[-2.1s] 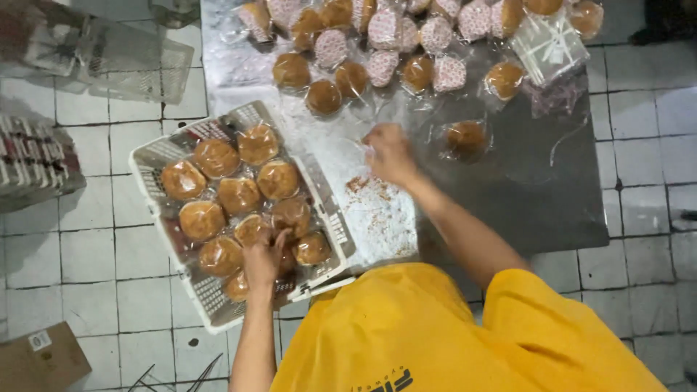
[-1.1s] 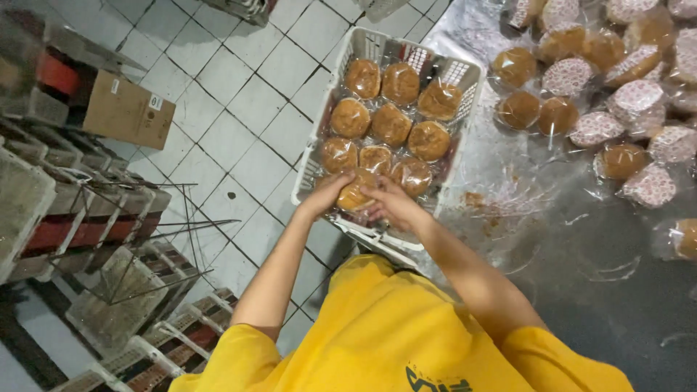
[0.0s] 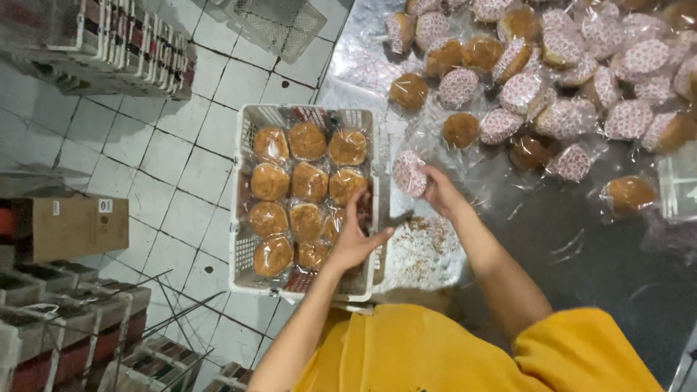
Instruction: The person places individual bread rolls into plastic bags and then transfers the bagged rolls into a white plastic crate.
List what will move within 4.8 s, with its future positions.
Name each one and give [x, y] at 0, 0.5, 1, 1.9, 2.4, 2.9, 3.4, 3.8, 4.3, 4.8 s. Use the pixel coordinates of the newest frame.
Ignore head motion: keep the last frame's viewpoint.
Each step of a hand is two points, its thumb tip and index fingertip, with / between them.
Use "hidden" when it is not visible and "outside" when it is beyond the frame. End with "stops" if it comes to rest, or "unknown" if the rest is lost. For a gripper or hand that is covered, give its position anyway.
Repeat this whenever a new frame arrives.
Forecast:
bagged bread roll: [411, 173] [419, 251] [451, 307] [443, 336] [437, 351] [474, 347] [493, 312] [528, 265] [520, 297] [483, 262]
left hand: [397, 236]/[370, 194] [415, 279]/[396, 227] [437, 345]/[458, 273] [441, 345]/[448, 282] [441, 361]/[448, 291] [484, 357]/[493, 286] [498, 313]/[497, 268] [557, 312]/[508, 243] [500, 245]/[502, 248] [460, 257]/[457, 257]
right hand: [414, 163]/[421, 158] [426, 267]/[423, 259] [457, 330]/[452, 280] [468, 302]/[473, 306] [594, 276]/[587, 283] [498, 286]/[506, 286] [584, 307]/[574, 294] [520, 276]/[537, 250] [552, 274]/[553, 268] [496, 270]/[501, 267]

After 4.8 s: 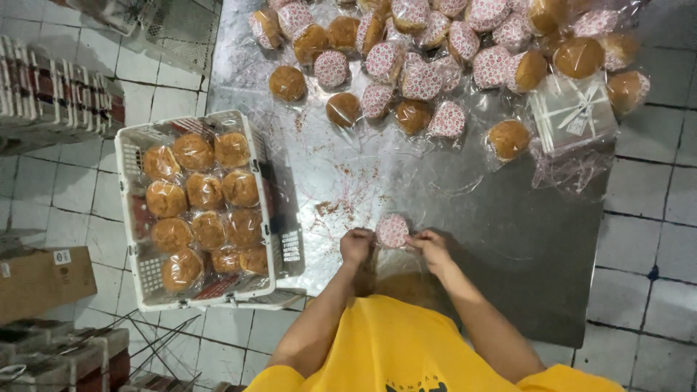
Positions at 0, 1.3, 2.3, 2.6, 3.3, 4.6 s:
bagged bread roll: [393, 231] [222, 272] [225, 269] [216, 268] [211, 273] [211, 273]
bagged bread roll: [446, 120] [347, 265] [252, 264] stops
bagged bread roll: [343, 109] [343, 109] [343, 109] [341, 107] [341, 221] [326, 281]
left hand: [373, 231]/[371, 232] [231, 287]/[217, 258] [221, 288]/[209, 257] [224, 280]/[213, 257] [314, 238]/[302, 216] [294, 314]/[289, 239]
right hand: [405, 236]/[412, 233] [341, 253]/[340, 228] [232, 273]/[240, 247] [294, 126]/[315, 104] [340, 239]/[350, 219] [291, 249]/[288, 244]

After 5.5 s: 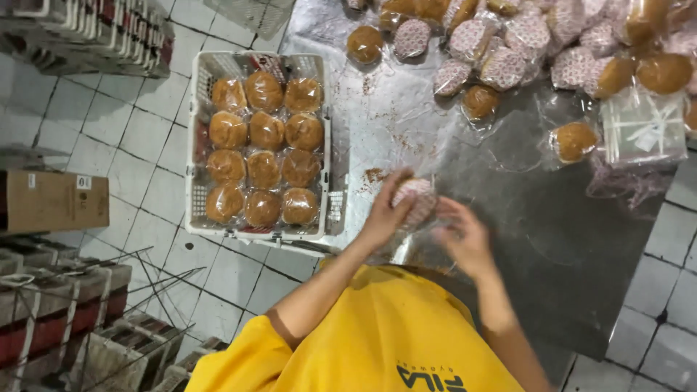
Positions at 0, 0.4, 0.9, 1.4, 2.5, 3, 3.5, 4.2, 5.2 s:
bagged bread roll: [415, 201] [431, 217] [462, 242] [466, 197] [328, 149] [227, 116] [242, 106] stops
bagged bread roll: hidden hidden hidden hidden [497, 88] [272, 113] [280, 104] stops
bagged bread roll: [479, 102] [479, 102] [479, 102] [479, 102] [479, 102] [479, 102] [483, 101] [368, 153] [382, 184]
bagged bread roll: hidden hidden hidden [482, 54] [482, 54] [482, 54] [482, 54] [467, 47] [406, 214]
left hand: [422, 197]/[412, 170] [418, 175]/[425, 173] [445, 192]/[453, 190] [452, 167]/[449, 166] [322, 163]/[318, 146] [241, 141]/[245, 103] [295, 142]/[301, 108] [371, 138]/[363, 133] [380, 182]/[376, 175]
right hand: [439, 227]/[451, 199] [439, 222]/[436, 206] [500, 206]/[501, 209] [505, 185]/[513, 188] [524, 73]/[496, 64] [255, 108]/[281, 96] [433, 76]/[464, 56] [454, 45]/[488, 34] [525, 133]/[548, 125]

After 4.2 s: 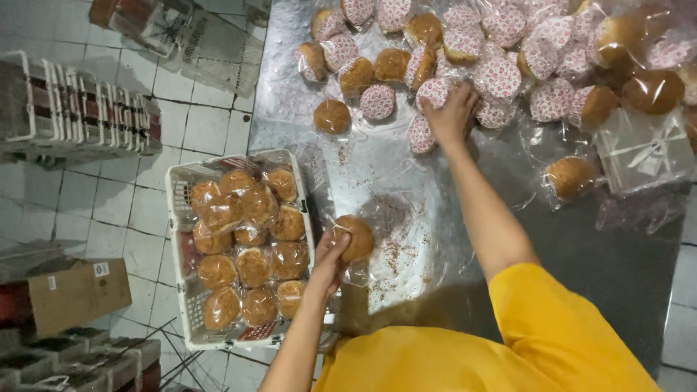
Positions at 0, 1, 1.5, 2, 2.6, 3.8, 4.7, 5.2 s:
bagged bread roll: [353, 237] [369, 271] [241, 267] [227, 258] stops
bagged bread roll: [437, 96] [407, 283] [407, 283] [407, 283] [404, 286] [345, 348] [347, 353] [431, 283]
bagged bread roll: [570, 177] [572, 178] [482, 229] [263, 249] stops
left hand: [350, 234]/[344, 222] [368, 277]/[365, 262] [243, 266]/[222, 247] [244, 268]/[211, 242] [321, 302]/[319, 299] [350, 376]/[337, 317] [335, 368]/[347, 312] [420, 357]/[396, 281]
right hand: [420, 110]/[452, 93] [514, 182]/[537, 170] [472, 224]/[498, 209] [242, 277]/[253, 238] [384, 296]/[401, 259] [374, 338]/[384, 321] [546, 332]/[532, 337] [405, 312]/[428, 271]

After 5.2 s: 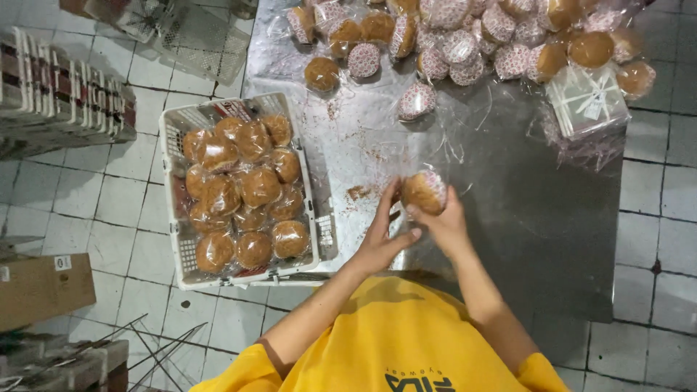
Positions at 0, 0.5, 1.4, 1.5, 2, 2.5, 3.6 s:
bagged bread roll: [424, 193] [435, 231] [338, 208] [294, 217] [225, 232] [238, 232] [225, 232]
bagged bread roll: [403, 35] [403, 35] [403, 35] [403, 35] [403, 35] [386, 79] [267, 223]
left hand: [422, 228]/[396, 174] [412, 175]/[419, 176] [327, 225]/[320, 211] [272, 227]/[273, 220] [220, 233]/[211, 226] [240, 238]/[224, 224] [242, 245]/[223, 222]
right hand: [402, 217]/[421, 183] [463, 185]/[467, 186] [332, 220]/[334, 179] [286, 229]/[293, 191] [291, 166]/[288, 160] [376, 99]/[396, 58] [268, 253]/[247, 217]

